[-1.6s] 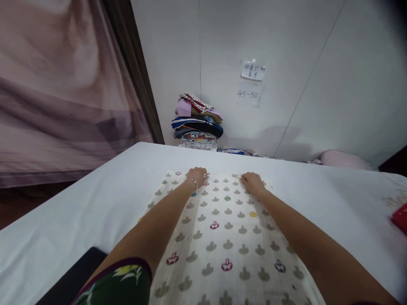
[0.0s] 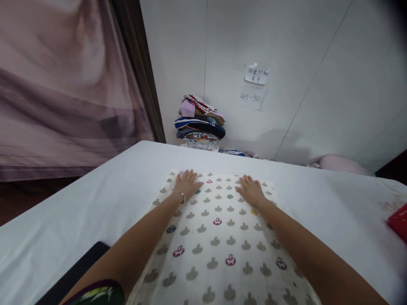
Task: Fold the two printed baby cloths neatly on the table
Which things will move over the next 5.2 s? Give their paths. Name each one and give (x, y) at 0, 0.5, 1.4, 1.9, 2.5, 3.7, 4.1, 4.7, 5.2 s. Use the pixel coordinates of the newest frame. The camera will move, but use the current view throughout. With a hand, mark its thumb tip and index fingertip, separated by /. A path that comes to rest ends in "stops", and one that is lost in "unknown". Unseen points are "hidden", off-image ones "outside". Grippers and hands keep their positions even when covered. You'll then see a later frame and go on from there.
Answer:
left hand: (202, 184)/(197, 175) (187, 185)/(181, 175) (173, 236)/(166, 216) unknown
right hand: (238, 187)/(240, 179) (251, 189)/(255, 181) (275, 241)/(275, 222) (342, 279)/(327, 262) outside/(339, 302) outside outside outside outside

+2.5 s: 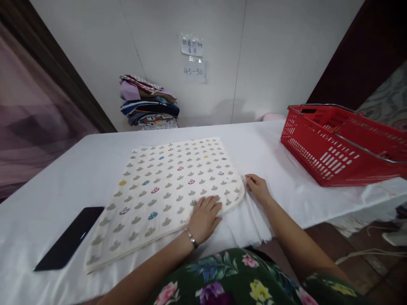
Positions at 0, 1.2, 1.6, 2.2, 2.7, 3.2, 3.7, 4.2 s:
left hand: (220, 218)/(223, 205) (228, 197)/(229, 195) (230, 192)/(229, 197) (233, 198)/(232, 197) (235, 201)/(234, 202) (234, 198)/(232, 202) (229, 194)/(231, 193) (235, 199)/(237, 196)
right hand: (247, 178)/(244, 178) (238, 187)/(237, 192) (236, 190)/(235, 192) (242, 192)/(243, 193) (242, 184)/(242, 192) (241, 187)/(240, 192) (238, 191)/(239, 193) (239, 193)/(239, 194)

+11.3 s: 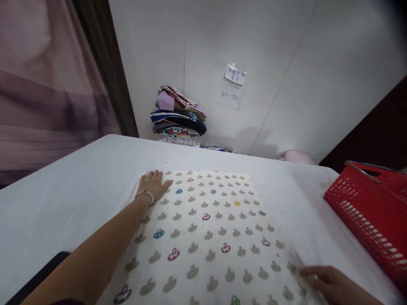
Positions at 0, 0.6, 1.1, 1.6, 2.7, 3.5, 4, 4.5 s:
right hand: (301, 262)/(294, 259) (233, 180)/(236, 174) (244, 175)/(246, 178) (243, 173)/(244, 174) (212, 183)/(212, 172) (233, 191)/(235, 183) (292, 277)/(286, 253) (307, 303)/(296, 274)

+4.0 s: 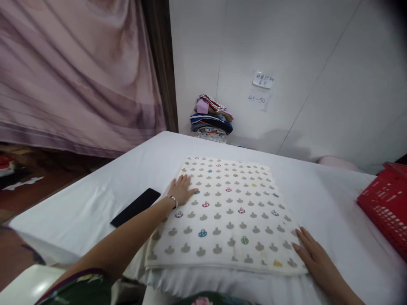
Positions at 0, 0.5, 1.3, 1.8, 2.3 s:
left hand: (197, 188)/(190, 177) (177, 240)/(178, 218) (146, 275)/(160, 261) (147, 266)/(163, 252) (149, 265)/(161, 248)
right hand: (297, 246)/(295, 231) (308, 269)/(303, 248) (314, 280)/(298, 256) (315, 270)/(298, 250) (310, 259)/(299, 244)

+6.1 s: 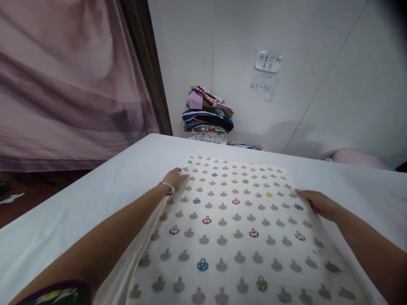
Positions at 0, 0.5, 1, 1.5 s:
white mushroom-print baby cloth: (237, 212) (238, 219) (240, 227) (241, 229)
left hand: (188, 175)/(181, 171) (158, 241)/(158, 218) (150, 265)/(149, 239) (143, 275)/(139, 247)
right hand: (295, 192)/(295, 195) (352, 295)/(341, 283) outside outside

